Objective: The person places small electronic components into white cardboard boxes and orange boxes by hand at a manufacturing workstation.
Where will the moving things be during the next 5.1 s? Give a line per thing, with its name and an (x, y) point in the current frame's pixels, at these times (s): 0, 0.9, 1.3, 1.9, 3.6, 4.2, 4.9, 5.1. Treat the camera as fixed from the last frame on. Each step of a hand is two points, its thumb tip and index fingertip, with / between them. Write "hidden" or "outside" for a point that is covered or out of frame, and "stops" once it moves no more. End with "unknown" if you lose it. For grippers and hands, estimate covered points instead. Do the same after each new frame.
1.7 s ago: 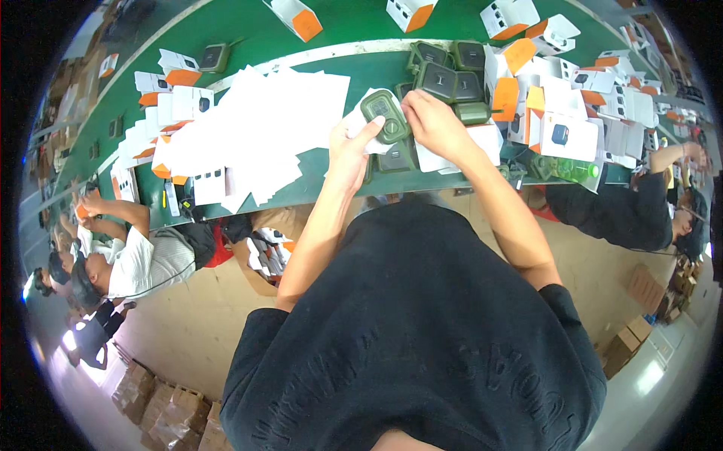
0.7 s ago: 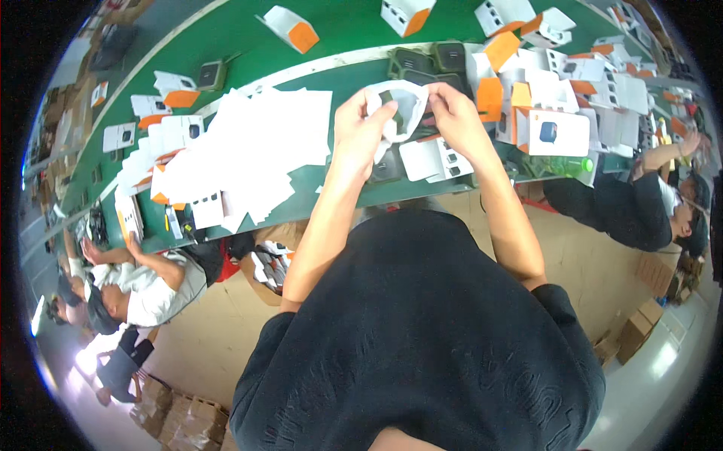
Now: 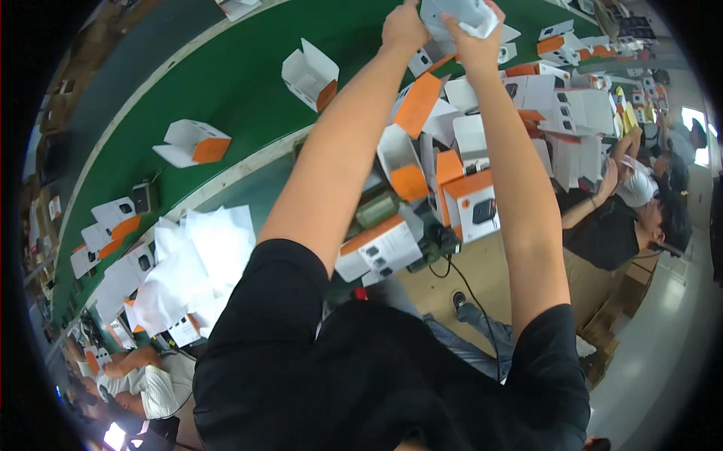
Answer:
white protective bag: (461, 16) (439, 42) hidden hidden hidden hidden hidden hidden
white and orange box: (430, 51) (407, 54) (419, 73) (419, 73) (419, 73) hidden hidden hidden
white and orange box: (311, 77) (311, 77) (366, 53) (263, 165) (245, 190) stops
green portable speaker: (145, 197) (145, 197) (145, 197) hidden hidden (205, 142) (292, 258) (301, 237)
white protective bag: hidden hidden hidden (254, 264) (259, 286) (242, 319) (240, 269) (252, 281)
left hand: (419, 17)/(415, 7) (368, 139)/(371, 129) (250, 259)/(245, 254) (251, 273)/(248, 267) (250, 289)/(250, 285) (227, 304)/(234, 304) (244, 284)/(247, 282) (277, 292)/(278, 291)
right hand: (450, 21)/(476, 3) (435, 43)/(434, 31) (367, 40)/(384, 18) (249, 174)/(233, 164) (259, 263)/(265, 269) (192, 159)/(196, 136) (266, 299)/(268, 259) (277, 277)/(291, 238)

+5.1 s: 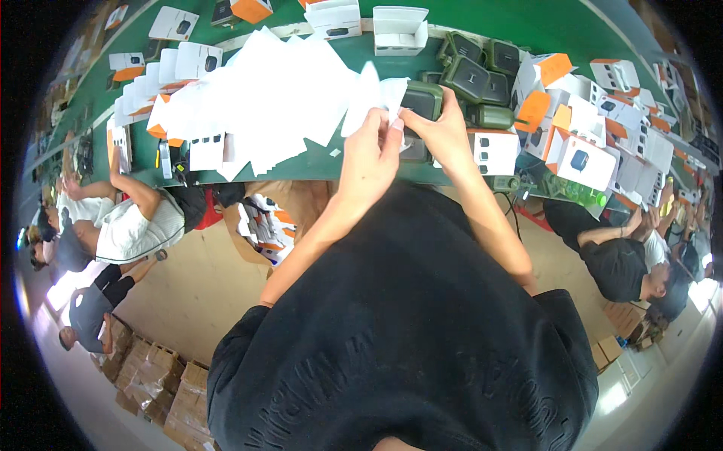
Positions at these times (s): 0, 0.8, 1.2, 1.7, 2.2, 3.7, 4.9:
white and orange box: (400, 32) (400, 32) (400, 32) (400, 32) (398, 50) (411, 46) (411, 46)
green portable speaker: (418, 103) (385, 107) hidden hidden hidden hidden hidden
white protective bag: (373, 99) (390, 110) (362, 88) (366, 90) (391, 25) (416, 41) (416, 41)
white protective bag: hidden hidden hidden hidden hidden (352, 111) (327, 148)
left hand: (393, 123)/(389, 125) (367, 105)/(372, 116) (332, 83)/(325, 88) (363, 107)/(343, 87) (387, 37)/(375, 31) (340, 108)/(345, 109) (308, 150)/(303, 140)
right hand: (399, 111)/(423, 90) (433, 87)/(428, 90) (414, 91)/(418, 78) (369, 118)/(376, 81) (413, 42)/(424, 8) (372, 122)/(374, 114) (377, 162)/(363, 128)

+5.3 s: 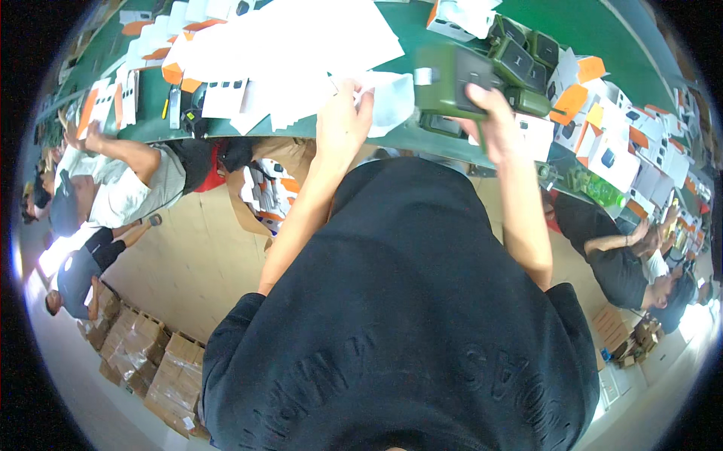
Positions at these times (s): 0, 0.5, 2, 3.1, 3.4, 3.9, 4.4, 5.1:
green portable speaker: (454, 81) (419, 92) (481, 84) hidden hidden hidden hidden hidden
white protective bag: (384, 101) (380, 84) (490, 66) outside outside hidden hidden (587, 12)
white and orange box: hidden hidden hidden (526, 5) outside (581, 21) stops
green portable speaker: outside outside outside outside outside hidden hidden (504, 74)
white protective bag: hidden hidden hidden hidden hidden hidden (369, 50) (420, 56)
left hand: (367, 94)/(359, 90) (395, 105)/(388, 103) (465, 62)/(454, 60) outside outside (439, 124)/(416, 97) (374, 67)/(364, 47) (420, 68)/(415, 66)
right hand: (450, 98)/(447, 80) (407, 104)/(435, 86) (499, 90)/(498, 103) (560, 10)/(577, 3) (535, 17)/(536, 3) outside outside (535, 81)/(500, 61)

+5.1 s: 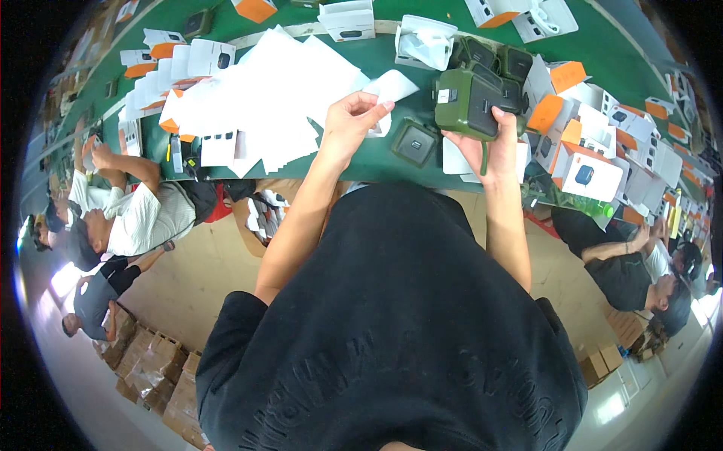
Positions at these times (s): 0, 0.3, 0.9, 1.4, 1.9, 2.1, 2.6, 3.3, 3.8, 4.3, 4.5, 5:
green portable speaker: (468, 104) (476, 102) (406, 92) (392, 101) (449, 101) (446, 113) (432, 109) (458, 92) (444, 120) (444, 108) (432, 104) (415, 114)
white protective bag: (386, 95) (385, 107) (371, 128) (370, 115) (387, 122) (389, 129) (388, 130) (404, 117) (404, 92) (408, 78) (402, 94) (398, 115)
left hand: (387, 108)/(384, 105) (356, 98)/(373, 93) (336, 123)/(323, 118) (396, 136)/(358, 104) (373, 113)/(372, 101) (382, 113)/(381, 112) (397, 124)/(390, 126) (409, 123)/(407, 128) (385, 92)/(393, 104) (417, 127)/(410, 124) (421, 130)/(418, 124) (420, 120)/(415, 105)
right hand: (497, 108)/(464, 89) (502, 105)/(455, 84) (424, 83)/(403, 85) (423, 87)/(384, 90) (476, 103)/(448, 92) (471, 109)/(438, 96) (454, 105)/(424, 97) (483, 92)/(459, 86) (456, 123)/(450, 109) (435, 108)/(443, 101) (421, 112)/(442, 96) (437, 108)/(433, 122)

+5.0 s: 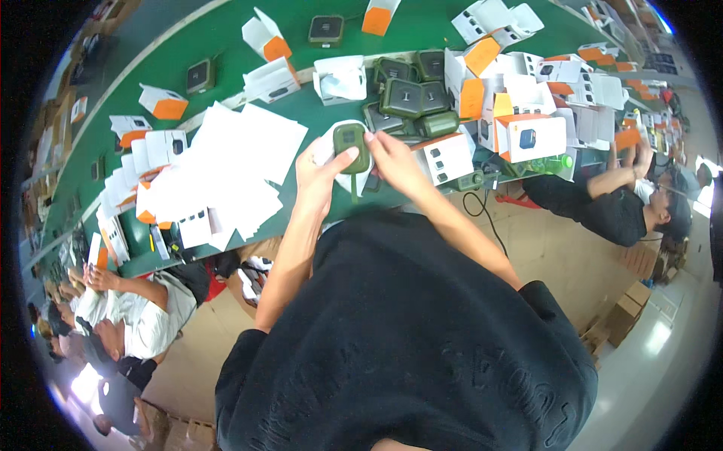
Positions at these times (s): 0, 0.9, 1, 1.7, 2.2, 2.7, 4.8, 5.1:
green portable speaker: (351, 148) (376, 128) (376, 136) hidden hidden hidden hidden hidden
white protective bag: (337, 153) (372, 110) (375, 115) (425, 77) (510, 35) outside (438, 12) (438, 12)
white and orange box: (381, 16) (381, 16) (381, 16) (381, 16) (381, 16) (434, 20) (487, 17) (487, 17)
green portable speaker: (327, 29) (327, 29) (327, 29) (327, 29) (327, 29) (327, 29) (424, 106) (428, 117)
left hand: (356, 151)/(348, 139) (377, 127)/(365, 132) (371, 133)/(355, 146) (473, 130)/(437, 126) (426, 51)/(405, 62) (427, 0)/outside (302, 128)/(290, 134) (320, 171)/(309, 165)
right hand: (368, 135)/(371, 148) (391, 121)/(395, 134) (395, 126)/(401, 131) (428, 148)/(438, 96) (507, 50)/(519, 37) outside (432, 97)/(430, 97) (433, 109)/(433, 107)

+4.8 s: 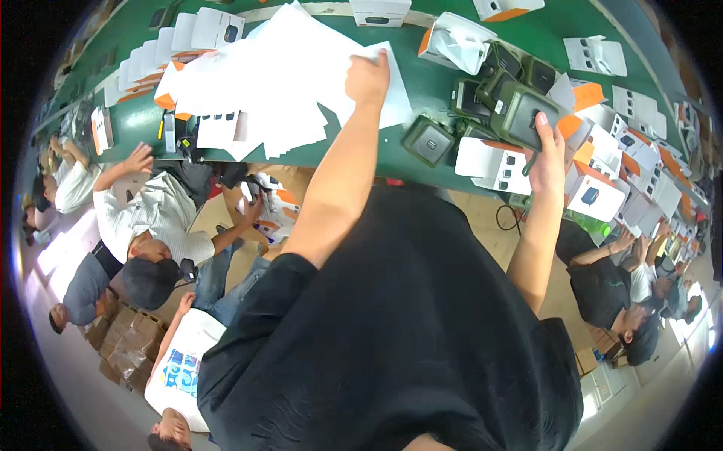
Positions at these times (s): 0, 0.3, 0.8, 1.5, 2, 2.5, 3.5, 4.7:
green portable speaker: (524, 116) (524, 127) (510, 124) (451, 131) (458, 140) (471, 119) (448, 109) hidden
white protective bag: (386, 90) (381, 86) (391, 88) (412, 95) (428, 94) (440, 87) (440, 93) (636, 75)
white and orange box: (506, 8) (506, 8) (506, 8) (506, 8) (506, 8) (506, 8) (506, 8) (582, 45)
left hand: (381, 65)/(365, 66) (384, 118)/(375, 107) (385, 91)/(383, 87) (399, 94)/(405, 91) (422, 111)/(412, 99) (451, 117)/(439, 114) (440, 106)/(433, 100) (598, 24)/(588, 12)
right hand: (540, 116)/(532, 110) (534, 125)/(529, 120) (530, 123)/(518, 117) (440, 142)/(463, 111) (442, 149)/(468, 117) (461, 107)/(458, 100) (471, 93)/(454, 120) (622, 71)/(649, 72)

